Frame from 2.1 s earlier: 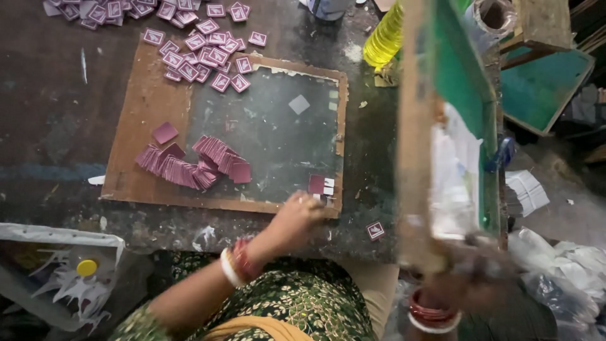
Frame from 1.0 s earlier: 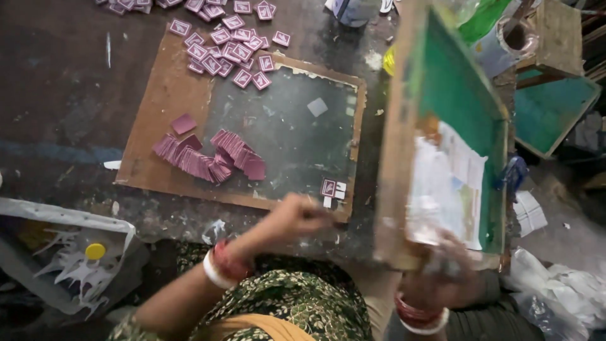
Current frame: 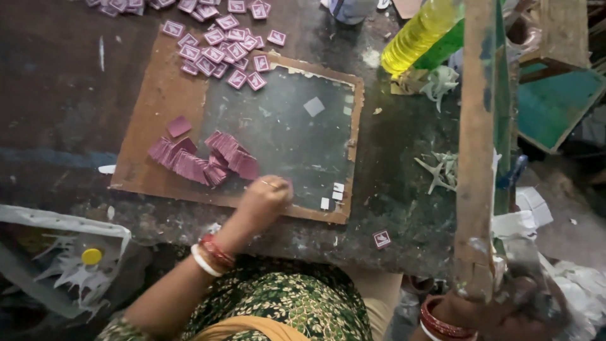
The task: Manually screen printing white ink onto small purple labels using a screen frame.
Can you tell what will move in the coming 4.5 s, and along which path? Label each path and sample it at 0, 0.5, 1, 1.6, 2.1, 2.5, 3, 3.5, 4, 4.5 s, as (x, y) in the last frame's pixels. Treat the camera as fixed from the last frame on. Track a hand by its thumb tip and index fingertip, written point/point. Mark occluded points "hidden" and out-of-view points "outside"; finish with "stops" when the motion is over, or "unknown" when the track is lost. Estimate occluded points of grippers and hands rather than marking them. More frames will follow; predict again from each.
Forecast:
wooden screen printing frame with green mesh: (488, 142) (490, 141) (410, 153) (404, 154) (405, 151) (404, 156) (408, 159) (464, 129) (480, 134) (482, 142)
small ink-covered squeegee: (518, 242) (510, 234) (350, 190) (329, 203) (392, 212) (344, 172) (341, 221) (482, 223) (508, 232) (506, 234)
small purple label: (286, 185) (332, 184) hidden hidden hidden hidden hidden (328, 181) hidden hidden
small purple label: hidden (252, 164) (252, 164) (252, 164) (252, 164) (252, 164) (252, 164) (252, 164) (259, 173) (327, 171)
left hand: (282, 198)/(288, 191) (325, 199)/(334, 191) (309, 236)/(291, 231) (305, 237)/(292, 224) (304, 235)/(291, 219) (301, 237)/(283, 223) (307, 239)/(294, 219) (323, 172)/(319, 170) (261, 179)/(258, 172) (324, 188)/(332, 179)
right hand: (527, 278)/(540, 274) (529, 274)/(536, 275) (356, 203)/(348, 192) (346, 213)/(335, 212) (416, 214)/(400, 224) (345, 176)/(343, 169) (335, 233)/(331, 222) (493, 255)/(505, 247) (515, 266)/(533, 265) (519, 271)/(533, 267)

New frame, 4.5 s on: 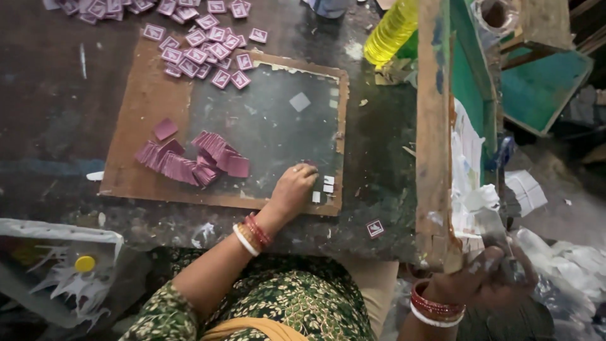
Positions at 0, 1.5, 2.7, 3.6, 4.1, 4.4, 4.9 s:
wooden screen printing frame with green mesh: (456, 128) (389, 153) (458, 128) (462, 137) (415, 137) (389, 149) (390, 145)
small ink-covered squeegee: (485, 216) (316, 212) (488, 220) (490, 222) (390, 231) (323, 169) (334, 216)
small purple label: (239, 168) (239, 168) (277, 182) (316, 181) stops
left hand: (309, 185)/(316, 175) (286, 238)/(274, 224) (269, 197)/(281, 185) (312, 193)/(321, 184) (308, 230)/(313, 226) (290, 236)/(272, 225) (297, 243)/(283, 233)
right hand: (498, 251)/(512, 247) (322, 220)/(311, 210) (500, 250)/(515, 251) (510, 255)/(525, 252) (389, 225)/(391, 219) (322, 172)/(320, 164) (333, 227)/(329, 216)

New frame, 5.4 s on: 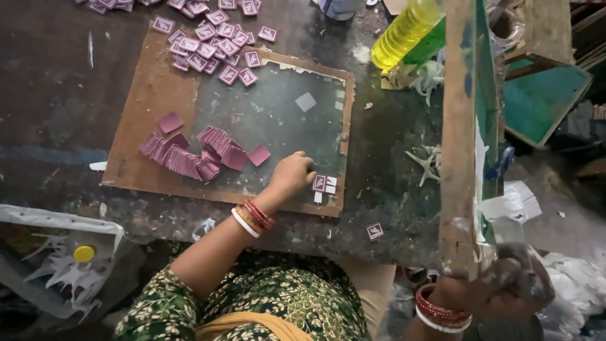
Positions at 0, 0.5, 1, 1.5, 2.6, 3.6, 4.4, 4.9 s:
wooden screen printing frame with green mesh: (472, 133) (476, 137) (483, 141) (426, 141) (393, 156) (474, 132) (468, 134) (469, 144)
small ink-covered squeegee: (505, 225) (511, 228) (516, 232) (392, 229) (324, 203) (508, 229) (498, 229) (499, 225)
small purple label: (259, 154) (277, 166) (326, 184) (324, 182) hidden hidden hidden hidden
small purple label: hidden hidden hidden hidden (242, 160) (242, 160) (309, 185) (322, 182)
left hand: (313, 170)/(310, 168) (281, 177)/(282, 172) (320, 196)/(328, 190) (319, 243)/(326, 235) (295, 236)/(278, 226) (244, 128)/(238, 123) (303, 200)/(313, 189) (319, 192)/(326, 188)
right hand: (510, 265)/(524, 260) (523, 264)/(539, 267) (533, 273)/(545, 270) (390, 224)/(392, 216) (325, 208)/(316, 202) (515, 268)/(532, 267) (509, 266)/(522, 265) (513, 260)/(517, 257)

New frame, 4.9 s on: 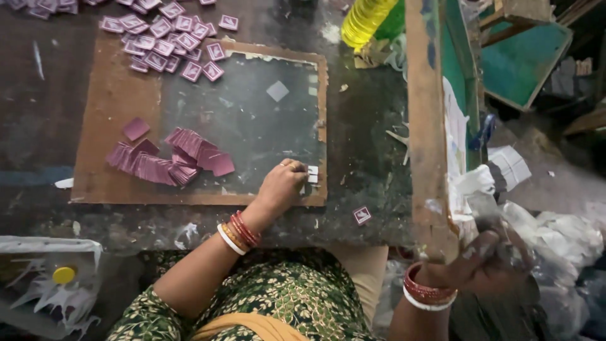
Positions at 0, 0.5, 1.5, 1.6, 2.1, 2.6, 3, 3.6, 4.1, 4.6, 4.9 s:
wooden screen printing frame with green mesh: (443, 118) (375, 136) (433, 106) (433, 102) (435, 106) (454, 113) (449, 125) (451, 128) (449, 126) (384, 128) (380, 138)
small ink-covered squeegee: (479, 199) (319, 197) (462, 193) (469, 193) (472, 194) (498, 202) (491, 202) (488, 200) (485, 204) (335, 201) (308, 155)
small purple label: (302, 172) (259, 143) (115, 45) stops
small purple label: (223, 165) (223, 165) (223, 165) (223, 165) (223, 165) (223, 165) (220, 160) (277, 175) (301, 172) hidden hidden
left hand: (300, 183)/(308, 178) (287, 229)/(263, 221) (289, 163)/(286, 164) (294, 162)/(289, 163) (279, 161)/(275, 160) (211, 134)/(207, 130) (231, 169)/(228, 167) (277, 189)/(281, 179) (299, 188)/(307, 177) (288, 210)/(287, 211) (283, 227)/(265, 213)
right hand: (494, 232)/(499, 229) (319, 196)/(317, 188) (472, 224)/(485, 219) (480, 226)/(495, 221) (484, 228)/(502, 225) (510, 240)/(521, 235) (502, 239)/(509, 232) (505, 244)/(520, 235) (501, 241)/(504, 230) (335, 200)/(335, 191) (309, 162)/(304, 154)

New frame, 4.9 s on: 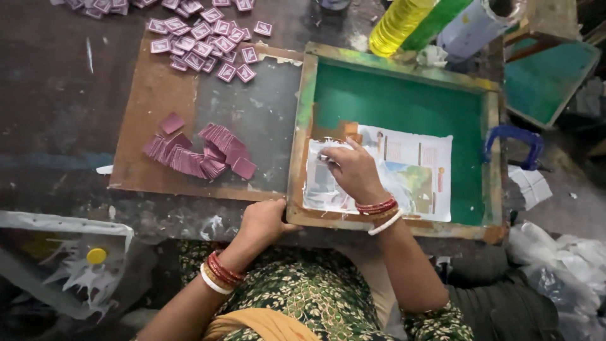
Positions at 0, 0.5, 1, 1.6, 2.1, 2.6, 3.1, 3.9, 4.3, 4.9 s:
wooden screen printing frame with green mesh: (400, 144) (408, 133) (474, 119) (473, 118) (472, 120) (476, 125) (479, 125) (464, 115) (397, 144) (393, 139)
small ink-covered squeegee: (327, 157) (369, 221) (513, 213) (509, 210) (505, 208) (508, 215) (510, 216) (486, 233) (351, 181) (328, 160)
small purple label: (243, 168) (243, 168) (243, 168) (243, 168) (243, 168) (298, 171) (319, 164) (318, 169) hidden hidden
left hand: (297, 227)/(279, 212) (312, 246)/(308, 224) (310, 156)/(305, 154) (308, 171)/(306, 168) (234, 115)/(230, 113) (290, 193)/(303, 180) (314, 183)/(319, 175) (321, 202)/(324, 194) (295, 231)/(278, 220) (293, 228)/(276, 215)
right hand: (328, 164)/(323, 156) (369, 222)/(368, 212) (529, 246)/(538, 244) (521, 247)/(528, 245) (519, 243)/(526, 241) (523, 249)/(527, 250) (531, 250)/(545, 251) (493, 239)/(499, 230) (351, 184)/(348, 178) (324, 161)/(319, 156)

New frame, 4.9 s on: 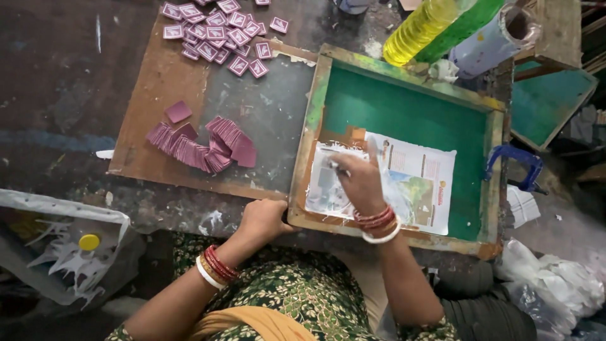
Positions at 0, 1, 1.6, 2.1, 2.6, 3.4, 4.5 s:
wooden screen printing frame with green mesh: (401, 152) (499, 144) (490, 144) (488, 145) (404, 150) (468, 128) (498, 142)
small ink-covered squeegee: (337, 167) (531, 239) (524, 239) (508, 233) (336, 168) (490, 224) (531, 236)
small purple label: (245, 157) hidden (319, 173) (326, 180) (326, 180) (325, 179) hidden
small purple label: hidden hidden (239, 151) (239, 151) (239, 151) (239, 151) (279, 163)
left hand: (295, 231)/(279, 217) (296, 127)/(289, 128) (312, 193)/(321, 181) (327, 201)/(328, 191) (295, 230)/(281, 218) (314, 174)/(309, 170) (275, 182)/(280, 181)
right hand: (333, 168)/(329, 162) (539, 276)/(542, 275) (537, 275)/(544, 278) (527, 278)/(531, 272) (337, 172)/(334, 164) (492, 258)/(508, 256) (543, 273)/(548, 273)

